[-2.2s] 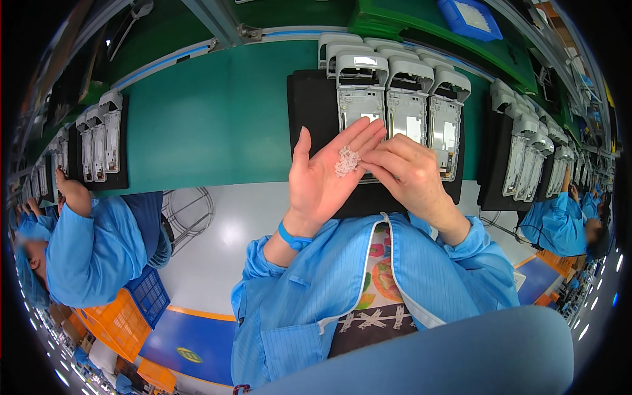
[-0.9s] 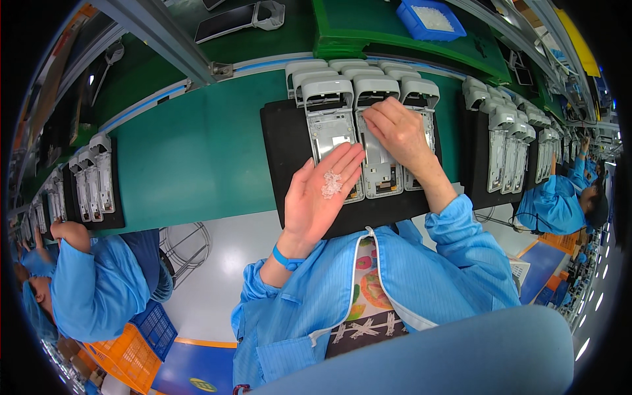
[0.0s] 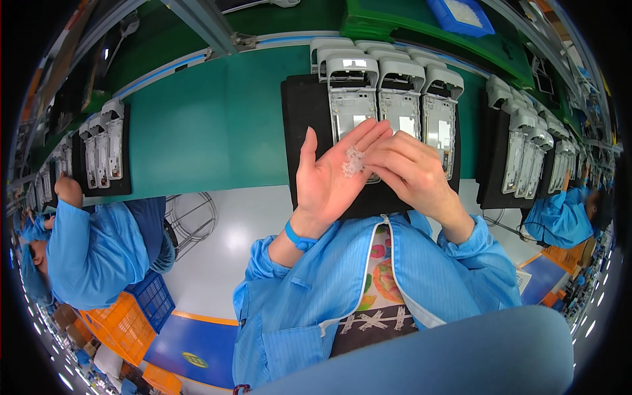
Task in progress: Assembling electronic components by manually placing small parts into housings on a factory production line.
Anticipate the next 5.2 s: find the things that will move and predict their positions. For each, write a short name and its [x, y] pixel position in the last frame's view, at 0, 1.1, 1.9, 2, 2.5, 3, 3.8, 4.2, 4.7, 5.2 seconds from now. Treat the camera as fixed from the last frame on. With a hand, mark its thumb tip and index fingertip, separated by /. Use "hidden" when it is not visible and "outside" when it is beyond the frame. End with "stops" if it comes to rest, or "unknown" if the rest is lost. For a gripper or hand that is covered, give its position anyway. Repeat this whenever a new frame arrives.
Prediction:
handful of small clear plastic parts: [353, 162] [375, 182] [357, 148] [354, 144] [338, 117] [403, 13] hidden hidden hidden hidden
left hand: [308, 126]/[374, 121] [386, 153]/[398, 155] [405, 152]/[415, 158] [405, 152]/[415, 159] [334, 83]/[359, 88] [423, 1]/[427, 8] [475, 2]/[469, 1] [479, 8]/[471, 1] [458, 1]/[473, 6] [293, 6]/outside
right hand: [376, 169]/[375, 160] [402, 159]/[402, 151] [427, 164]/[427, 156] [427, 165]/[428, 158] [435, 112]/[437, 110] [432, 114]/[433, 108] [427, 122]/[426, 116] [437, 152]/[435, 133] [442, 181]/[447, 172] [445, 185]/[447, 184]

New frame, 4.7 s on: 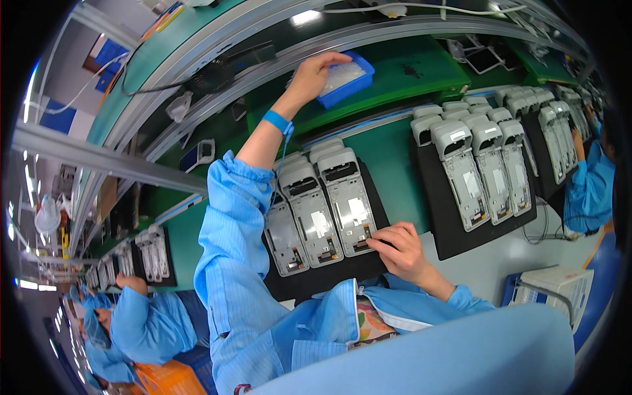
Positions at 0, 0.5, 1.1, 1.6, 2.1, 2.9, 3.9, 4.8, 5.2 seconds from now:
large blue plastic crate: hidden hidden hidden [151, 350] [151, 350] [151, 350] [151, 350] [145, 374] [170, 366]
left hand: [329, 68]/[346, 59] [191, 188]/[190, 166] [222, 338]/[217, 335] [226, 343]/[222, 341] [248, 391]/[245, 389] outside outside/[186, 393] outside outside
right hand: [382, 248]/[372, 241] [397, 248]/[391, 248] [278, 323]/[271, 324] [274, 349]/[273, 343] [287, 313]/[290, 305] [153, 369]/[152, 365] [110, 386]/[101, 379] outside outside

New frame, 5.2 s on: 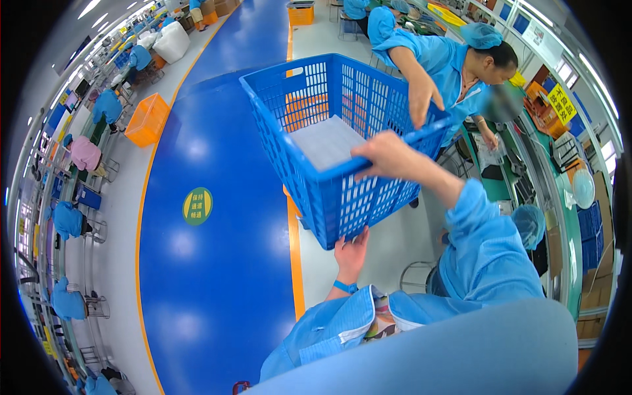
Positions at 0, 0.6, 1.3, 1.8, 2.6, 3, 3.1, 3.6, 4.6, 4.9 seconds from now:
large blue plastic crate: [341, 148] [339, 204] [438, 209] [432, 394] outside outside outside outside outside outside
left hand: [343, 237]/[353, 227] [329, 305]/[336, 296] [320, 344]/[331, 346] [322, 390]/[331, 393] outside outside outside outside outside outside
right hand: [358, 179]/[360, 162] [358, 324]/[362, 320] outside outside outside outside outside outside outside outside

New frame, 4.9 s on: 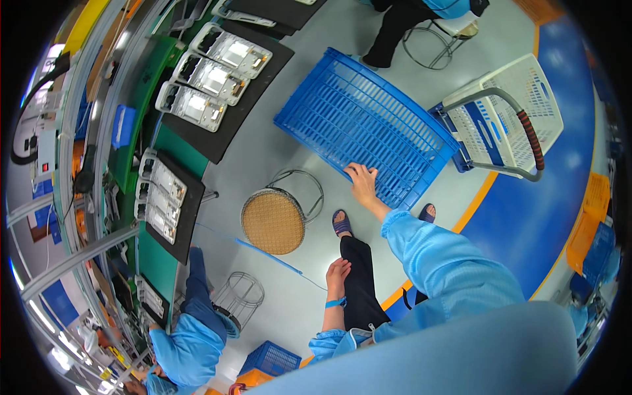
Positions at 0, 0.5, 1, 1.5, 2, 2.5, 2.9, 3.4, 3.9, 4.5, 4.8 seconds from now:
large blue plastic crate: [367, 130] [363, 152] [388, 127] stops
round stool with woven seat: [274, 221] [274, 221] [274, 221] [274, 221] [274, 221] [274, 221] [274, 221] [272, 227] [287, 229] hidden hidden
blue hand cart with white basket: [499, 118] [499, 118] [499, 118] [515, 113] [512, 104] [515, 109] [510, 104] stops
left hand: [339, 263]/[342, 258] [343, 251]/[346, 246] [341, 256]/[341, 249] [299, 264]/[298, 257] [287, 277]/[283, 269] [296, 258]/[293, 253] [272, 257]/[263, 255] [275, 237]/[255, 233] [282, 230]/[274, 223] [279, 197]/[280, 192] [227, 178]/[215, 163]
right hand: [355, 181]/[346, 170] [407, 132]/[400, 118] [468, 123]/[465, 105] [527, 126]/[526, 104] [519, 109]/[521, 90] [531, 118]/[529, 98] [424, 172]/[415, 165] [293, 210]/[280, 192] [283, 220]/[274, 204] [293, 193]/[291, 190] [287, 160]/[276, 156]

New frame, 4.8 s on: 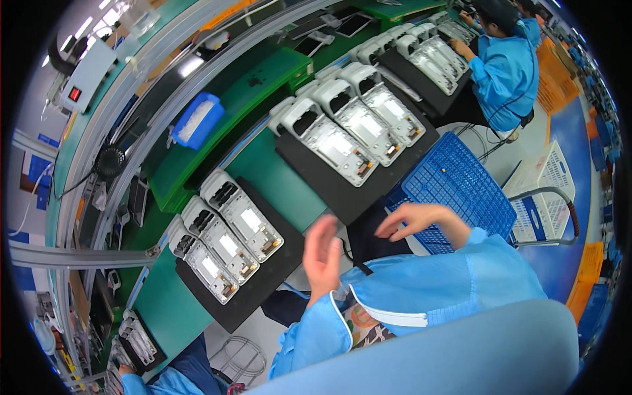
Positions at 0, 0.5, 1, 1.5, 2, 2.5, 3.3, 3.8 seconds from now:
stack of black trays with grey housings: [351, 133] [352, 137] [361, 172] [378, 207] [457, 228] [499, 240] [478, 231] hidden
left hand: [337, 242]/[325, 221] [303, 166]/[298, 164] [316, 213]/[318, 210] [336, 251]/[334, 238] [423, 255]/[423, 247] [480, 266]/[475, 260] [469, 260]/[464, 268] [405, 239]/[409, 231]
right hand: [394, 236]/[380, 230] [411, 120]/[414, 112] [404, 120]/[401, 129] [405, 144]/[397, 142] [490, 196]/[483, 192] [518, 217]/[512, 213] [495, 197]/[491, 195] [483, 174]/[491, 144]

